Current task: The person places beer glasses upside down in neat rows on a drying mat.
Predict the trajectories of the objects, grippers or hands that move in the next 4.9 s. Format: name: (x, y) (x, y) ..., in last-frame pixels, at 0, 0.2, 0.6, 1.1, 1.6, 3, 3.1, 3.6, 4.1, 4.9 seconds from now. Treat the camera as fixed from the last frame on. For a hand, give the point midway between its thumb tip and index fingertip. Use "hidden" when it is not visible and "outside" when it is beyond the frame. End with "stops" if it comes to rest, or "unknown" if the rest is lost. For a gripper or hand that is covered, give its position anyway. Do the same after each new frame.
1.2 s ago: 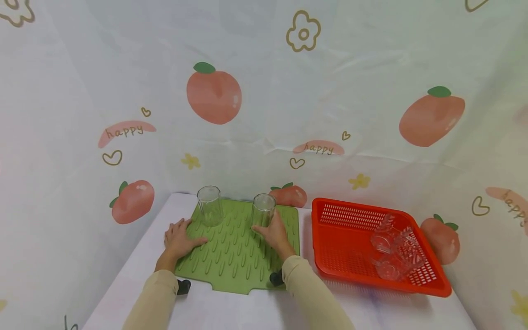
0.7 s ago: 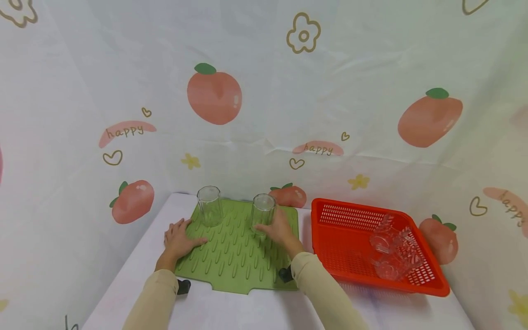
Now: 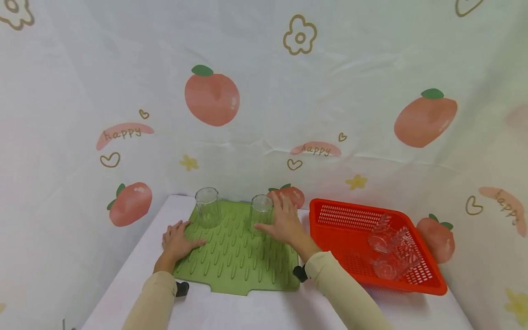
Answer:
clear glass beer mug: (384, 237) (384, 237) (384, 237) (384, 237) (384, 237) (384, 237) (384, 237) (385, 234) (384, 225) (368, 211)
right hand: (260, 210) (264, 208) (284, 204) (312, 201) (337, 201) (379, 225) (380, 225) (382, 226) (384, 216) (369, 203)

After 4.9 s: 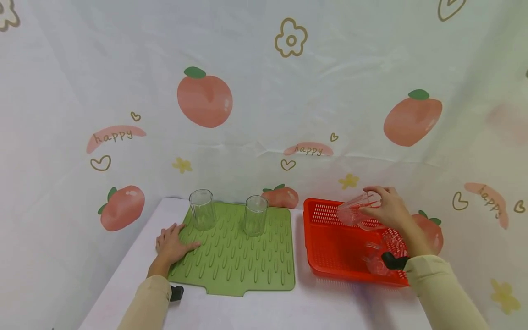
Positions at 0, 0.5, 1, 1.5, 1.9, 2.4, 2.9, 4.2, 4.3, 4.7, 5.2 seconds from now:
clear glass beer mug: (360, 208) (345, 204) (326, 206) (304, 207) (284, 211) (263, 219) (250, 226) (227, 241) (225, 241) (217, 242) (211, 240)
left hand: (187, 235) (187, 235) (186, 235) (183, 233) (184, 234) (184, 234) (184, 234) (184, 234) (185, 234) (178, 230) (170, 221)
right hand: (361, 201) (351, 197) (331, 201) (311, 204) (295, 209) (273, 217) (258, 224) (235, 239) (233, 239) (225, 240) (219, 237)

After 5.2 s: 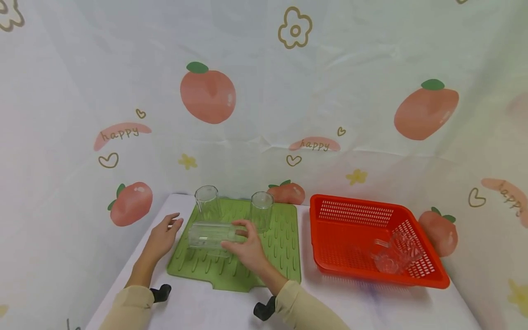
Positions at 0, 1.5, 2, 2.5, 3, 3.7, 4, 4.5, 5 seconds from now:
clear glass beer mug: (215, 237) (209, 239) (210, 240) (210, 238) (208, 237) (209, 233) (208, 231) (206, 230) (201, 235)
left hand: (176, 217) (196, 223) (201, 223) (206, 223) (195, 215) (178, 229) (179, 233) stops
right hand: (224, 234) (215, 240) (210, 246) (213, 245) (212, 245) (210, 242) (205, 243) (199, 241) (196, 246)

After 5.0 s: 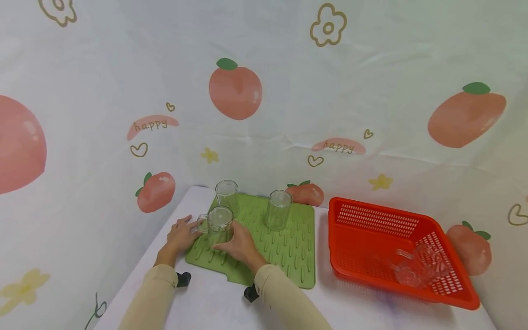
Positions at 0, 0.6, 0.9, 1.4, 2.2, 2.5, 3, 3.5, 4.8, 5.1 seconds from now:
right hand: (214, 238) (215, 241) (214, 241) (217, 234) (224, 226) (228, 225) (236, 223) (255, 219) (338, 216) (363, 220)

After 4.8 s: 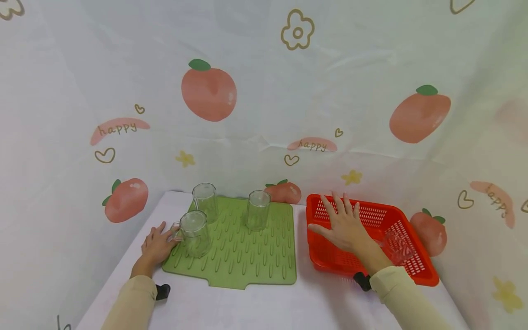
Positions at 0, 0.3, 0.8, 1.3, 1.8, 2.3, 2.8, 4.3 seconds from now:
clear glass beer mug: (396, 254) (396, 254) (396, 254) (396, 254) (391, 255) (389, 253) (375, 242) (333, 211)
right hand: (315, 212) (338, 214) (371, 230) (383, 240) (382, 241) (381, 241) (372, 233) (349, 204)

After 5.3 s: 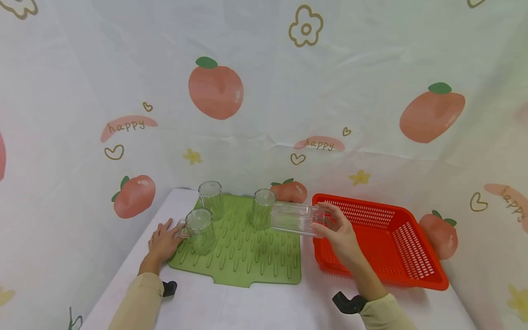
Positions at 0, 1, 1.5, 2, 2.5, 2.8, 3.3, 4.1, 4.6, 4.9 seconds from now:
clear glass beer mug: (299, 219) (264, 235) (261, 236) (260, 237) (259, 239) (257, 240) (257, 239) (257, 238) (255, 237) (252, 238)
left hand: (179, 232) (179, 231) (171, 225) (177, 198) (218, 205) (240, 224) (246, 235) (243, 239) (244, 232) (243, 231)
right hand: (315, 214) (278, 230) (275, 232) (273, 233) (272, 235) (271, 235) (271, 234) (269, 233) (262, 240) (255, 244)

